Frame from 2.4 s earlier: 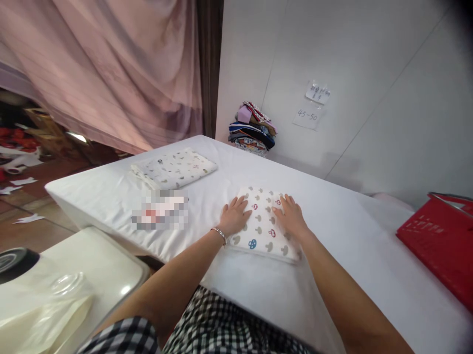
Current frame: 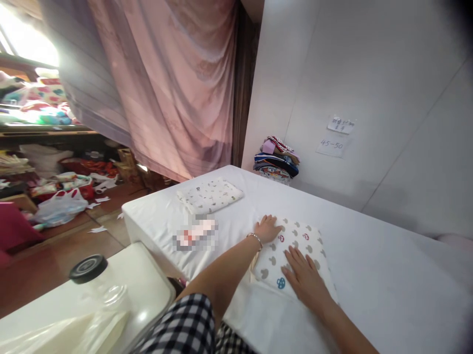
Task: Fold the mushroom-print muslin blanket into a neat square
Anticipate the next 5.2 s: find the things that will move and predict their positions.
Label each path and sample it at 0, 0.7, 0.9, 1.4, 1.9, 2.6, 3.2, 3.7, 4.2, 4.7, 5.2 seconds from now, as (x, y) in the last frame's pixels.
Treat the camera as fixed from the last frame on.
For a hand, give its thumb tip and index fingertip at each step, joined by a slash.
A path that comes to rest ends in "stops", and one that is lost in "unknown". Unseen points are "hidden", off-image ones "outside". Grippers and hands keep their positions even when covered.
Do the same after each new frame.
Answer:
folded mushroom-print muslin blanket: (290, 251) (291, 258) (293, 256) (299, 261) (309, 274) (308, 271) (307, 272) (304, 270) (312, 272) (316, 270) (316, 270)
left hand: (282, 228)/(278, 220) (267, 243)/(262, 233) (264, 242)/(256, 236) (272, 247)/(264, 242) (278, 252)/(268, 243) (278, 254)/(271, 247) (278, 252)/(270, 242) (275, 253)/(271, 241) (277, 257)/(273, 243) (285, 265)/(277, 252) (280, 265)/(274, 257)
right hand: (284, 269)/(284, 252) (322, 276)/(323, 265) (332, 275)/(336, 267) (331, 272)/(339, 263) (341, 277)/(356, 276) (337, 277)/(352, 273) (337, 276)/(350, 274) (333, 272)/(345, 264) (344, 274)/(357, 271) (352, 295)/(366, 284) (305, 300)/(303, 276)

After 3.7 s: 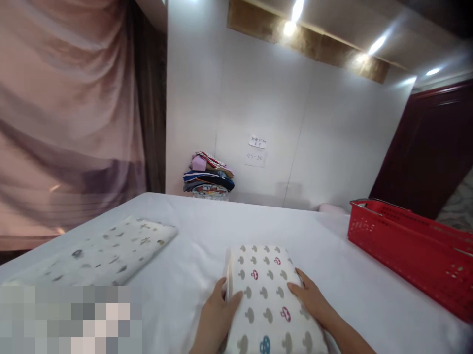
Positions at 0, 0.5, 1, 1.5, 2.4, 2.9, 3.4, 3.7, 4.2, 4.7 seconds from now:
folded mushroom-print muslin blanket: (268, 294) (274, 290) (277, 287) (279, 289) (281, 292) (277, 287) stops
left hand: (236, 294)/(228, 280) (239, 299)/(231, 281) (251, 304)/(238, 291) (246, 308)/(236, 301) (243, 311)/(243, 312) (250, 296)/(244, 302) (245, 290)/(243, 306) (241, 291)/(242, 304) (244, 292)/(245, 297) (242, 283)/(242, 286)
right hand: (289, 279)/(293, 264) (296, 274)/(301, 264) (306, 292)/(309, 272) (280, 334)/(271, 305) (267, 346)/(251, 323) (285, 314)/(277, 292) (308, 285)/(305, 275) stops

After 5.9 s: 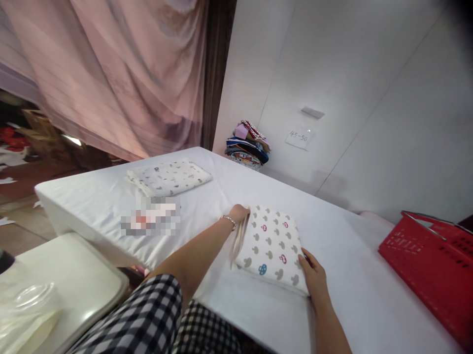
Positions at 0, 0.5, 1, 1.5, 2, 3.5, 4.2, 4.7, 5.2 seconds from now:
left hand: (248, 213)/(246, 216) (249, 211)/(246, 214) (247, 224)/(246, 228) (240, 247)/(237, 251) (244, 248)/(239, 253) (241, 242)/(239, 245) (238, 254)/(234, 257) (247, 236)/(242, 244) (246, 241)/(242, 243)

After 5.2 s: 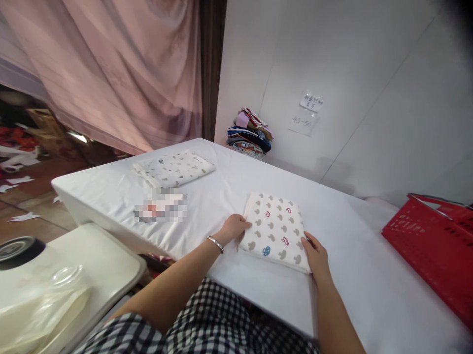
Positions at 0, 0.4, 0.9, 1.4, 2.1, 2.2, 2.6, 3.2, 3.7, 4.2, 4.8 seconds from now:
folded mushroom-print muslin blanket: (276, 229) (274, 230) (274, 230) (274, 230) (273, 227) (273, 227) (274, 227) (283, 232) (287, 233) stops
left hand: (250, 226)/(246, 228) (251, 216)/(249, 218) (254, 205)/(250, 211) (253, 203)/(250, 207) (252, 216)/(243, 205) (252, 215)/(243, 205) (251, 216)/(243, 205) (260, 228)/(251, 214) (261, 202)/(254, 193) (252, 232)/(247, 231) (256, 226)/(250, 229)
right hand: (303, 239)/(304, 234) (303, 238)/(304, 234) (302, 238)/(303, 234) (302, 238)/(303, 233) (304, 237)/(304, 231) (304, 237)/(305, 231) (300, 241)/(308, 229) (331, 242)/(335, 240) (317, 250)/(337, 252) (319, 232)/(329, 227) (317, 242)/(322, 236)

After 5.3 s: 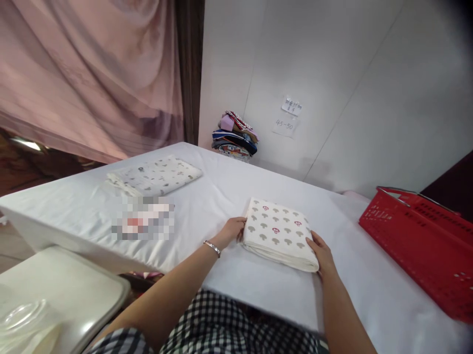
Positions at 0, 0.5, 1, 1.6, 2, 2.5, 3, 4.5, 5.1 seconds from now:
left hand: (243, 227)/(251, 226) (247, 223)/(247, 224) (247, 223)/(247, 226) (248, 210)/(246, 214) (262, 222)/(260, 212) (265, 220)/(263, 210) unknown
right hand: (307, 237)/(310, 231) (306, 237)/(310, 231) (306, 237)/(308, 230) (307, 236)/(309, 229) (311, 238)/(311, 232) (313, 240)/(307, 244) (306, 241)/(305, 245) (279, 224)/(284, 215) (292, 230)/(295, 221)

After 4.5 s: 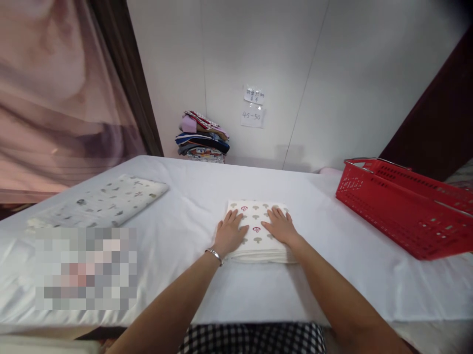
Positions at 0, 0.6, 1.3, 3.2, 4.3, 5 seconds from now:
folded mushroom-print muslin blanket: (258, 230) (259, 230) (261, 230) (270, 233) (271, 234) (266, 234)
left hand: (247, 226)/(243, 215) (246, 226)/(243, 215) (232, 224)/(225, 221) (235, 215)/(232, 213) (233, 217)/(234, 217) (231, 218)/(233, 218)
right hand: (262, 222)/(267, 210) (276, 225)/(278, 214) (290, 230)/(294, 218) (295, 226)/(297, 218) (275, 203)/(280, 205) unknown

